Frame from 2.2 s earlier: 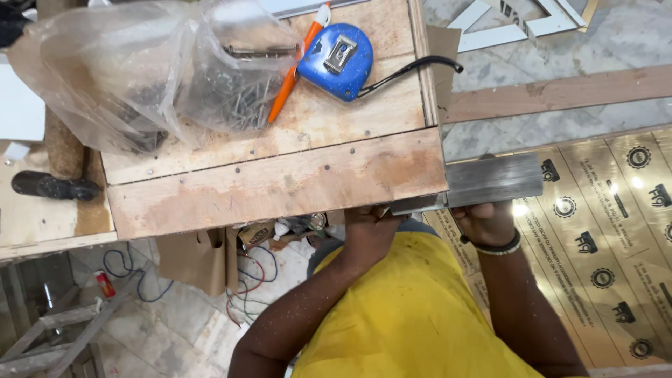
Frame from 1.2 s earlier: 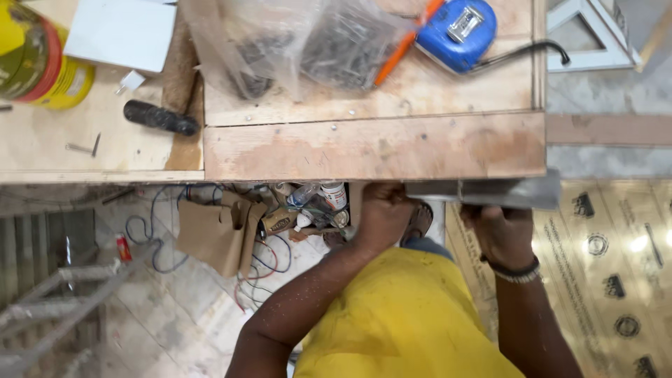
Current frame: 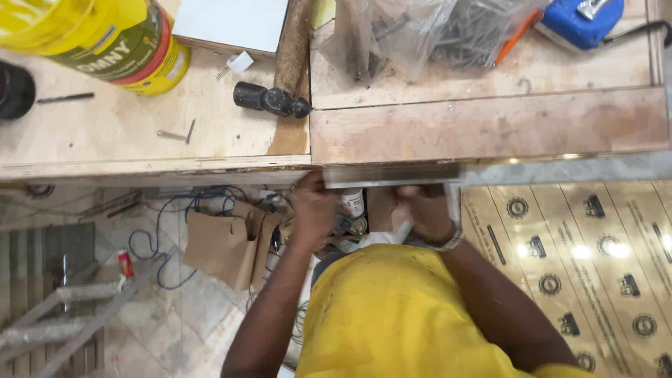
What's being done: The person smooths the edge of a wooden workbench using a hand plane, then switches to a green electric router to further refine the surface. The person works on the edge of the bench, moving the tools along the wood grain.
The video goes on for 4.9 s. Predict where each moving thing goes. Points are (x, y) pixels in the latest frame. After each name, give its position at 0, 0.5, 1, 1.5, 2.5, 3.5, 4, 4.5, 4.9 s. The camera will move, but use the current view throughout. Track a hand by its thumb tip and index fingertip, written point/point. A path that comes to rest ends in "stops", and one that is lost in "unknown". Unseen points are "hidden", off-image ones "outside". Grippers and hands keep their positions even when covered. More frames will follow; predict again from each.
metal hand plane: (391, 176) (505, 181) (218, 179) (339, 179) (240, 186) (325, 215) (246, 130) (258, 142) (334, 148)
left hand: (345, 185)/(347, 177) (440, 190)/(440, 176) (175, 189)/(176, 179) (295, 191)/(297, 182) (195, 188)/(193, 185) (238, 237)/(242, 214) (239, 79)/(249, 65) (233, 91)/(240, 74) (232, 107)/(244, 91)
right hand: (407, 189)/(401, 183) (519, 193)/(506, 180) (240, 194)/(243, 196) (356, 191)/(356, 173) (257, 198)/(262, 190) (334, 233)/(323, 201) (252, 156)/(252, 128) (260, 155)/(283, 151) (352, 167)/(367, 140)

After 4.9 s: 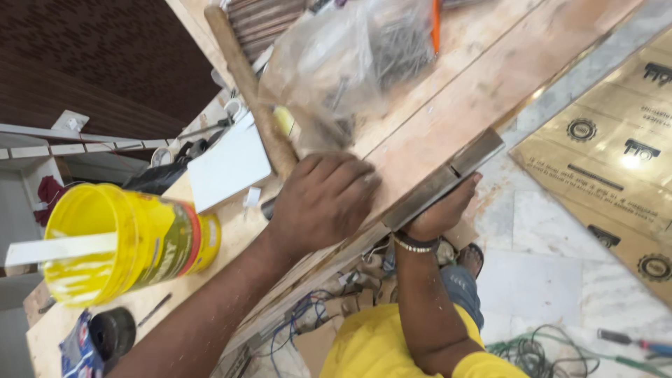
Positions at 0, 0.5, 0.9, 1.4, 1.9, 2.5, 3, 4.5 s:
metal hand plane: (443, 180) (434, 197) (549, 129) (425, 197) (430, 195) (587, 89) (479, 184) (557, 126)
left hand: (367, 197)/(373, 177) (540, 76)/(498, 95) (560, 65)/(514, 85) (540, 58)/(495, 80) (547, 50)/(502, 74) (552, 49)/(509, 69) (570, 72)/(524, 90) (548, 81)/(508, 98)
right hand: (474, 182)/(465, 152) (467, 198)/(455, 178) (596, 127)/(562, 109) (478, 185)/(463, 166) (477, 187)/(467, 161) (639, 82)/(602, 73) (539, 173)/(513, 149) (609, 116)/(590, 87)

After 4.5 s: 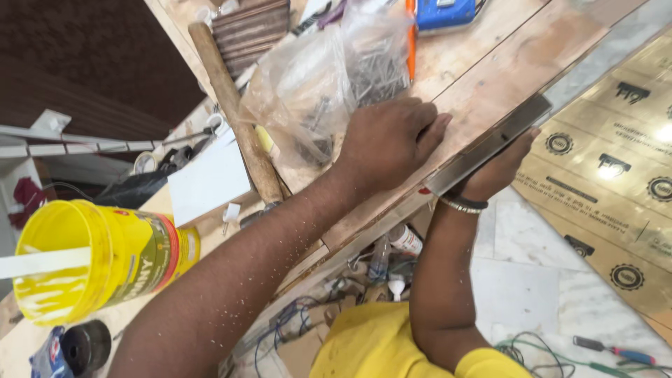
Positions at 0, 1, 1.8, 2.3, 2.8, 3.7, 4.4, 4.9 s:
metal hand plane: (488, 145) (392, 227) (474, 126) (456, 153) (285, 326) (464, 185) (286, 311) (426, 184)
left hand: (449, 119)/(423, 132) (396, 195)/(405, 151) (356, 246)/(367, 228) (366, 287)/(386, 265) (353, 224)/(330, 221) (417, 180)/(395, 186) (410, 154)/(394, 158) (389, 168)/(376, 180)
right hand: (529, 135)/(513, 108) (426, 219)/(407, 187) (512, 114)/(493, 87) (493, 143)/(472, 114) (317, 318)/(325, 282) (495, 162)/(506, 137) (353, 277)/(352, 245) (478, 177)/(447, 154)

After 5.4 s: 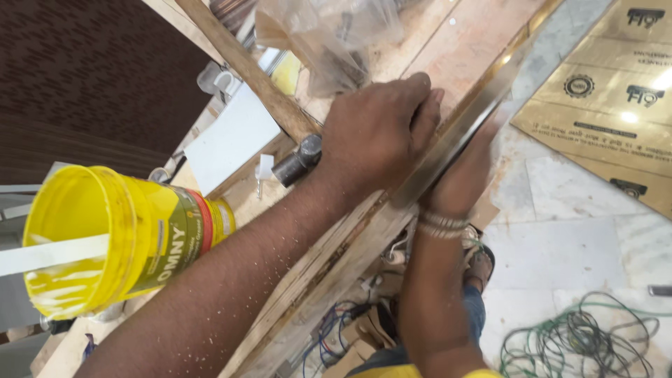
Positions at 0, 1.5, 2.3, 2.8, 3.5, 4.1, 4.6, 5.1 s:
metal hand plane: (449, 145) (446, 127) (521, 45) (414, 174) (515, 175) (524, 185) (506, 189) (495, 209)
left hand: (439, 93)/(416, 113) (429, 83)/(404, 110) (437, 96)/(408, 114) (439, 91)/(409, 113) (514, 163)/(499, 147) (403, 142)/(405, 121) (399, 186)/(395, 169) (364, 237)/(366, 212)
right hand: (470, 127)/(452, 130) (473, 116)/(460, 108) (576, 22)/(520, 29) (455, 148)/(422, 145) (531, 145)/(500, 151) (527, 156)/(504, 164) (507, 176)/(480, 176) (494, 197)/(467, 198)

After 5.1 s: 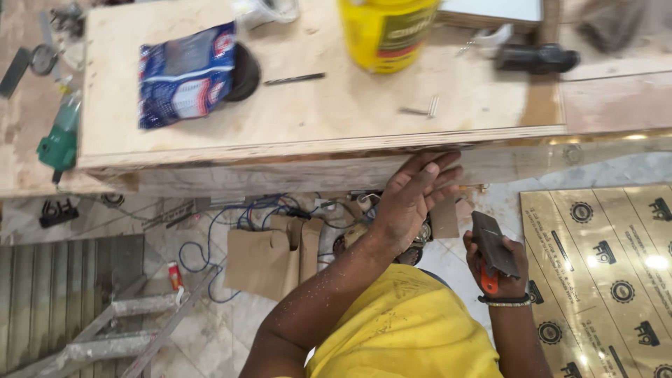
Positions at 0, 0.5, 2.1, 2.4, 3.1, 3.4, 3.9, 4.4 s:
metal hand plane: (494, 247) (414, 255) hidden hidden hidden hidden hidden hidden
left hand: (429, 166)/(444, 150) (308, 175)/(321, 158) (241, 269)/(249, 262) (255, 340)/(262, 331) (300, 349)/(311, 341) (312, 366)/(359, 377) outside/(325, 350) (208, 313)/(226, 295)
right hand: (506, 239)/(483, 221) (442, 242)/(419, 226) unknown

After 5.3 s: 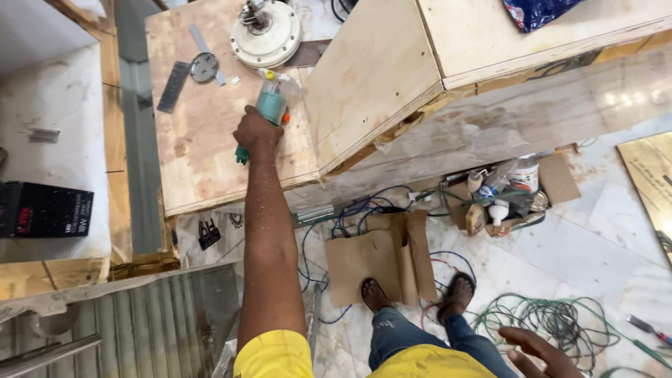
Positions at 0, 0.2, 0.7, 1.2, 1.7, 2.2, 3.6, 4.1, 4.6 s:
green electric router: (264, 118) (260, 132) (430, 332) (539, 347) (542, 282) (513, 242) (607, 198) (609, 204) (610, 205)
left hand: (285, 128)/(256, 116) (278, 136)/(260, 133) (379, 294)/(395, 269) (473, 303)/(472, 275) (515, 262)/(517, 242) (511, 245)/(517, 224) (535, 177)/(546, 160) stops
right hand: (507, 345)/(502, 327) (490, 342)/(485, 318) (465, 329)/(445, 294) (521, 331)/(506, 302) (533, 308)/(519, 268) (499, 287)/(487, 250) (535, 247)/(533, 206) stops

